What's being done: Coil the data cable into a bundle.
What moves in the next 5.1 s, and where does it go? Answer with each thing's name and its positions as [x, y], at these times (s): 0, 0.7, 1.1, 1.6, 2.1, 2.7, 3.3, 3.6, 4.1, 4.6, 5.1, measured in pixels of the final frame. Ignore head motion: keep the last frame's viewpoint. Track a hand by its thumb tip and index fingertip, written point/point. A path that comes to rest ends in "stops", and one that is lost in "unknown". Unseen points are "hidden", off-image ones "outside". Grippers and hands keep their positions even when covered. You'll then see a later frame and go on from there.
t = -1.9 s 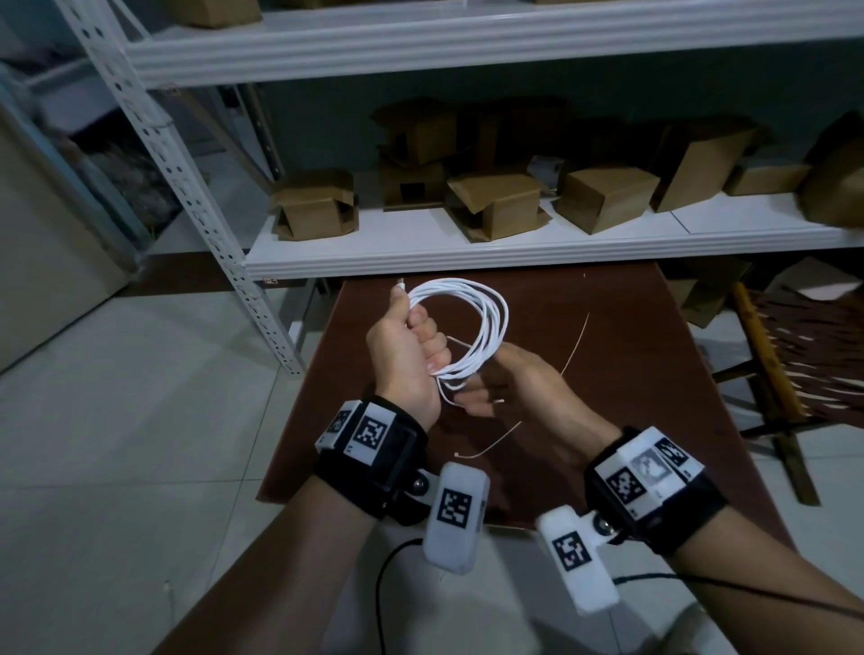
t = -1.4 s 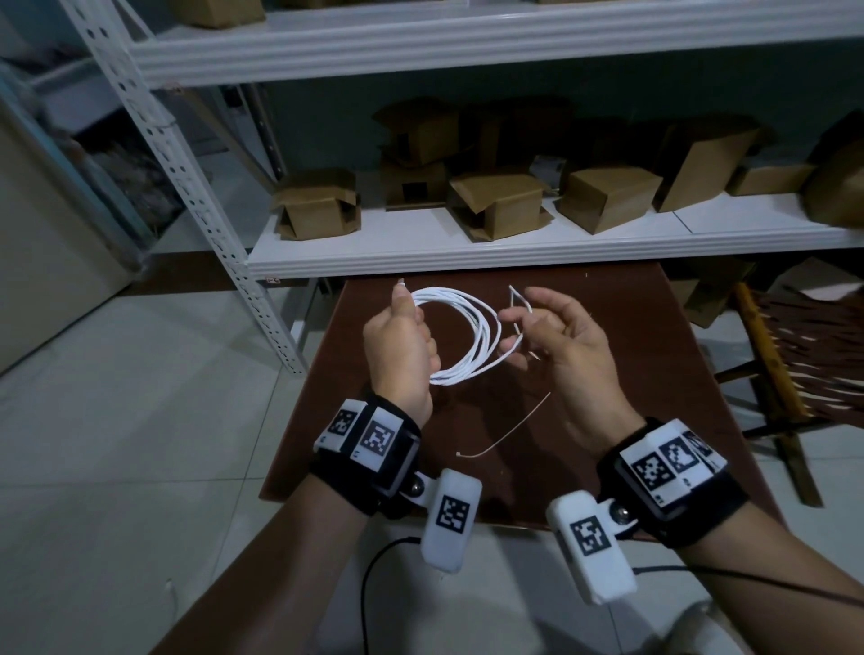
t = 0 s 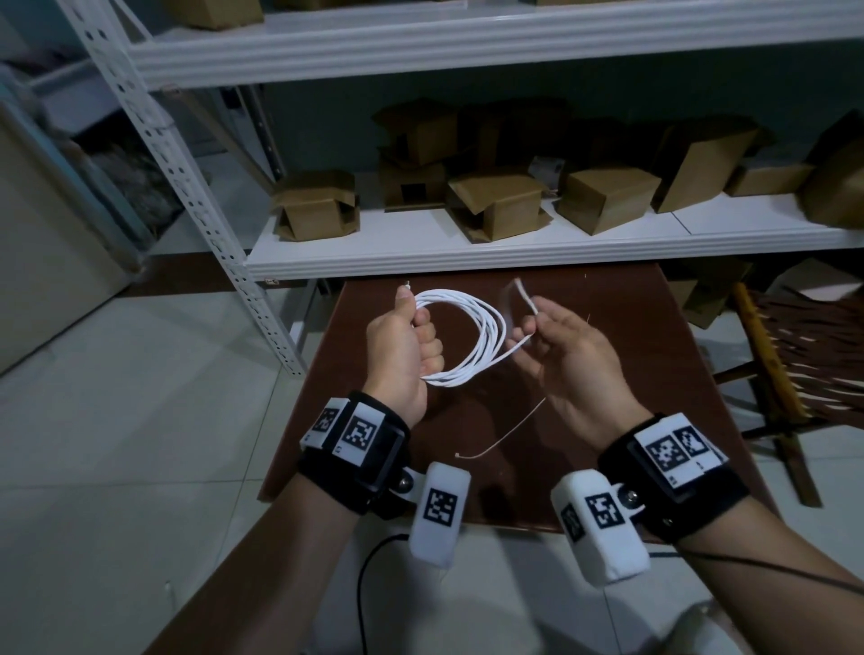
white data cable: [462, 338] [487, 355] [475, 337] [464, 336] [465, 340] [492, 362] [487, 379] [487, 379] [494, 370] stops
left hand: [404, 288]/[418, 321] [448, 295]/[453, 333] [419, 284]/[432, 319] [410, 281]/[422, 318] [412, 280]/[424, 318] [456, 297]/[458, 337] [479, 310]/[476, 355] [479, 308]/[477, 363] [483, 331]/[479, 348] [481, 338]/[464, 333] [472, 342]/[474, 305]
right hand: [537, 315]/[531, 298] [534, 313]/[534, 287] [498, 349]/[471, 387] [541, 317]/[540, 304] [523, 322]/[510, 320] [516, 323]/[502, 322] [490, 333]/[481, 356] [493, 336]/[494, 370] [503, 327]/[509, 359] [501, 328]/[509, 363] [499, 332]/[512, 369]

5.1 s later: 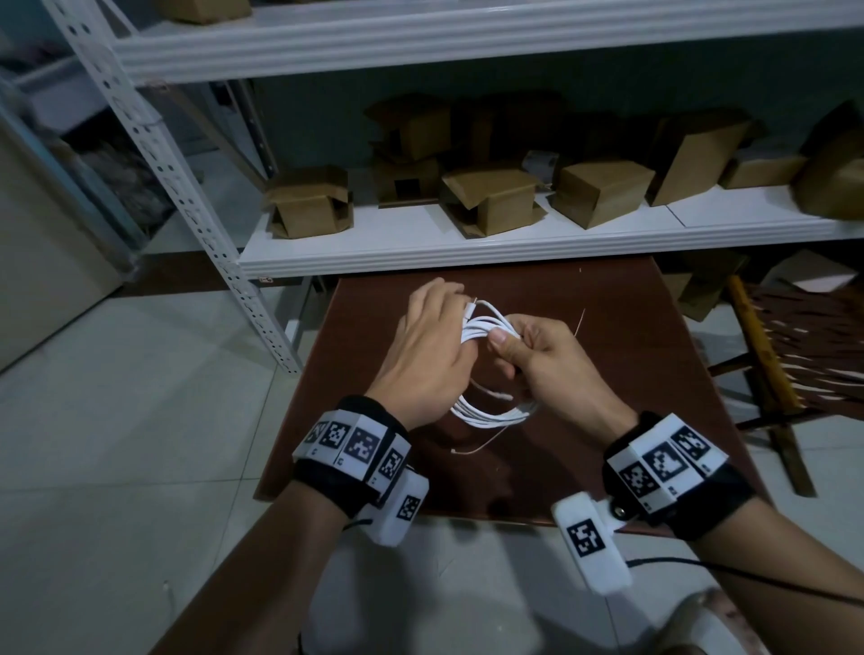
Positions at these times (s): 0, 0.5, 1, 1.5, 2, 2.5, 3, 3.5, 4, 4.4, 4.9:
white data cable: [489, 367] [492, 359] [491, 367] [460, 338] [433, 319] [454, 327] [469, 342] [482, 404] [487, 394] [485, 397] [490, 404]
left hand: [466, 338]/[467, 300] [482, 325]/[473, 332] [478, 305]/[481, 339] [412, 287]/[413, 325] [379, 278]/[389, 313] [404, 278]/[407, 315] [430, 280]/[425, 321] [489, 328]/[473, 364] [483, 303]/[481, 361] [486, 307]/[478, 365] [492, 315]/[481, 372]
right hand: [492, 327]/[506, 364] [499, 317]/[503, 349] [503, 316]/[495, 344] [518, 303]/[505, 355] [506, 316]/[499, 311] [508, 315]/[512, 313] [508, 309]/[508, 306] [488, 310]/[487, 373] [489, 312]/[494, 370] [487, 325]/[490, 370] [493, 335]/[497, 374]

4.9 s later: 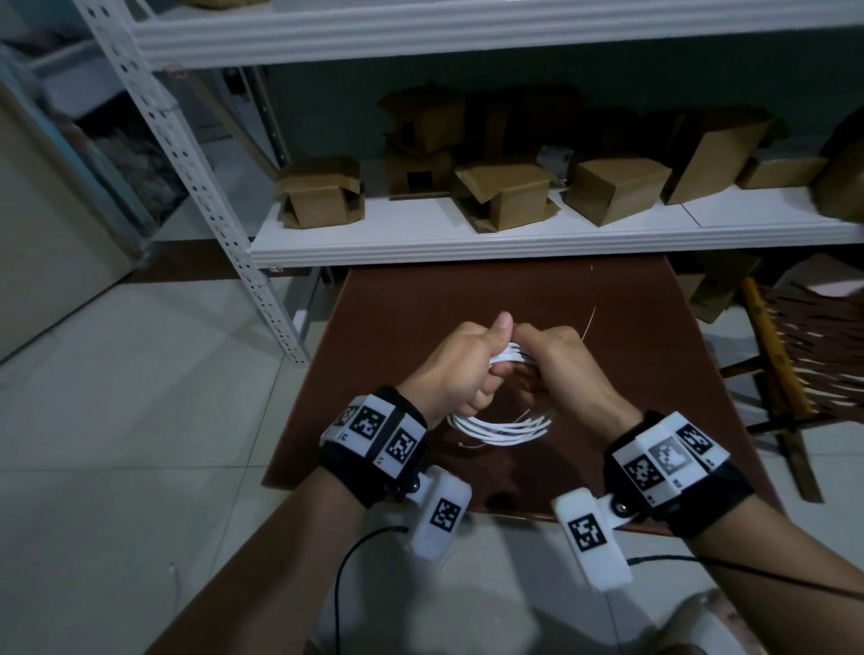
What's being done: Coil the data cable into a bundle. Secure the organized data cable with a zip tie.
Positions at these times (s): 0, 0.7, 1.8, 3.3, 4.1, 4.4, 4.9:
white data cable: [502, 397] [502, 393] [525, 351] [444, 333] [438, 331] [426, 329] [438, 328]
thin white zip tie: [545, 396] [545, 396] [545, 396] [544, 394] [571, 392] [525, 342] [517, 333]
left hand: [507, 308]/[494, 365] [514, 307]/[503, 365] [497, 296]/[506, 330] [420, 280]/[409, 313] [415, 277]/[405, 310] [398, 277]/[391, 310] [410, 277]/[406, 311]
right hand: [507, 328]/[511, 368] [515, 320]/[511, 360] [560, 305]/[578, 336] [474, 452]/[483, 462] [490, 420]/[490, 411] [500, 351]/[506, 328] [499, 339]/[512, 314]

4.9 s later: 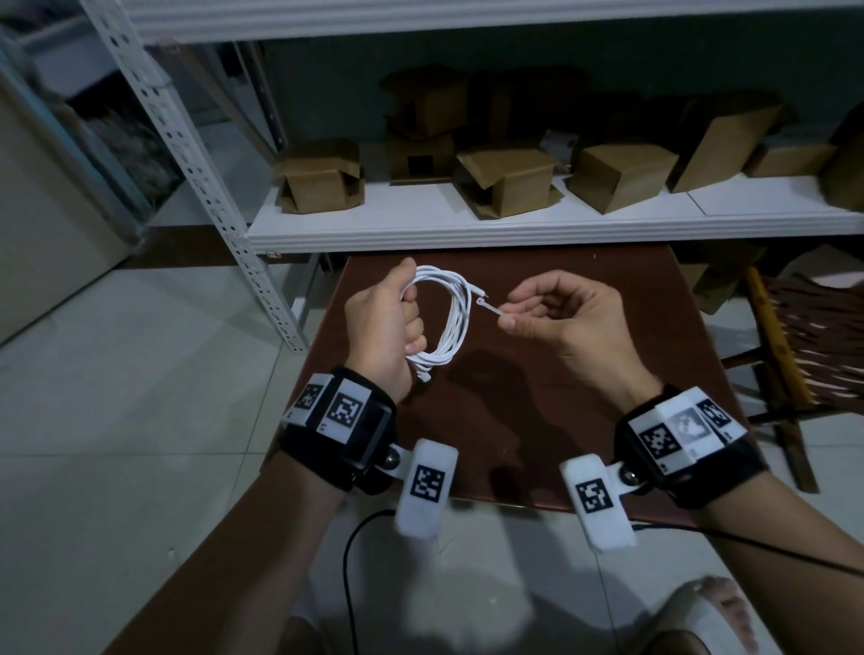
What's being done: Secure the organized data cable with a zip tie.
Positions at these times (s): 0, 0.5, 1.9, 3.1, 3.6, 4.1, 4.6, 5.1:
white data cable: [439, 316] [459, 317] [464, 320] [466, 304] [482, 300] [487, 311] [485, 316] [457, 294]
thin white zip tie: [520, 321] [502, 320] [515, 311] [498, 323] [522, 332] [523, 337] [520, 336] [484, 309]
left hand: [411, 263]/[407, 298] [438, 263]/[429, 299] [444, 265]/[436, 301] [418, 252]/[453, 295] [442, 263]/[460, 287] [459, 268]/[482, 284] [469, 271]/[496, 280] [416, 244]/[446, 251]
right hand: [502, 327]/[515, 302] [500, 324]/[500, 299] [502, 316]/[514, 301] [494, 317]/[489, 315] [500, 296]/[532, 284] [503, 302]/[541, 285] [509, 298]/[536, 274] [498, 309]/[493, 311]

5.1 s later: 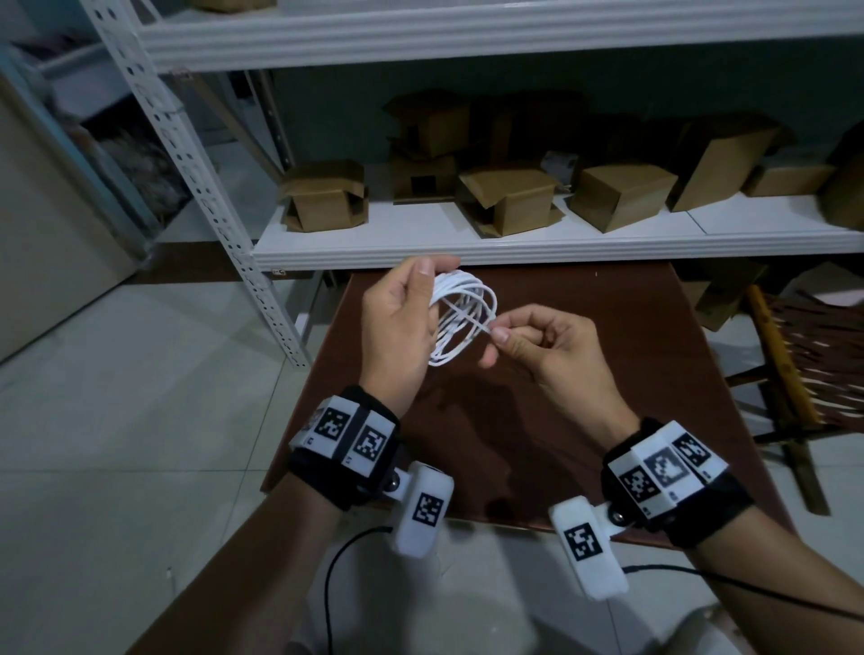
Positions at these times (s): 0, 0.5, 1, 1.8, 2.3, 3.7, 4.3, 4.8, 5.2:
white data cable: [459, 315] [477, 325] [479, 326] [479, 338] [381, 296] [468, 367] [472, 370] stops
thin white zip tie: [486, 330] [493, 323] [488, 323] [487, 328] [445, 312] [513, 432] stops
left hand: [419, 266]/[448, 272] [445, 274]/[477, 284] [434, 265]/[469, 292] [467, 284]/[496, 297] [333, 235]/[377, 243] [470, 299]/[488, 324] [478, 317]/[495, 347] [471, 307]/[495, 337] [475, 325]/[499, 347]
right hand: [500, 330]/[495, 331] [506, 324]/[494, 319] [500, 324]/[494, 325] [500, 328]/[493, 330] [520, 334]/[515, 336] [506, 332]/[493, 309] [496, 328]/[482, 327] [505, 340]/[480, 330] [501, 321]/[479, 325]

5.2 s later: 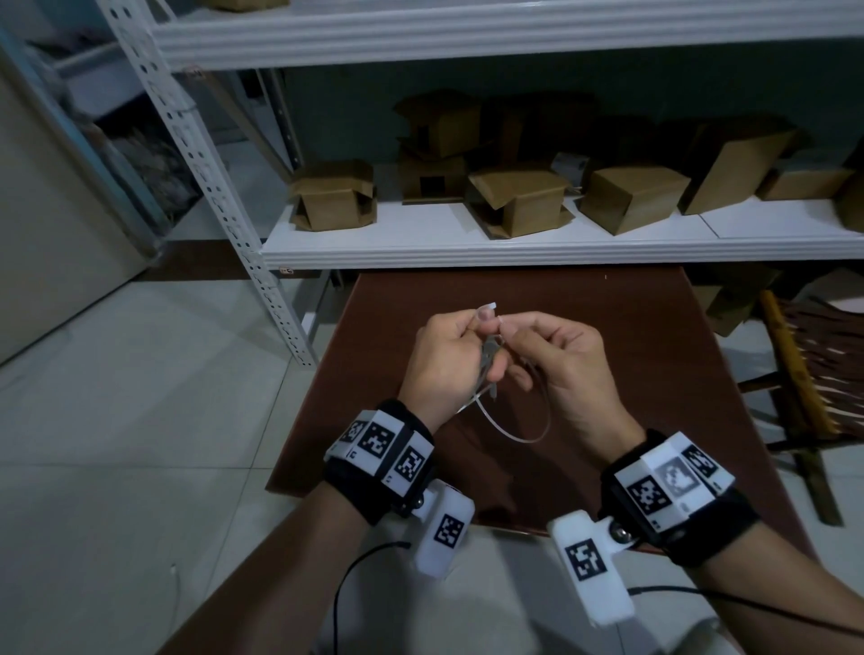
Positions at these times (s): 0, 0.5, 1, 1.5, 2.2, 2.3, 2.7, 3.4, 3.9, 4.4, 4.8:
white data cable: [483, 371] [489, 378] [489, 386] [492, 388] [483, 398] [483, 398] [484, 399] stops
left hand: [484, 327]/[508, 349] [485, 320]/[511, 352] [488, 315]/[504, 363] [492, 334]/[501, 373] [489, 319]/[509, 369] [488, 321]/[506, 370] [492, 320]/[506, 367] [494, 318]/[511, 364] [497, 325]/[510, 371] [500, 347]/[519, 377] [510, 350]/[531, 368]
right hand: [511, 323]/[488, 327] [509, 319]/[495, 326] [508, 320]/[503, 315] [509, 318]/[509, 310] [507, 319]/[499, 308] [507, 320]/[499, 308] [508, 318]/[500, 309] [507, 320]/[499, 308] [509, 319]/[501, 307] [515, 312]/[518, 312] [526, 307]/[518, 306]

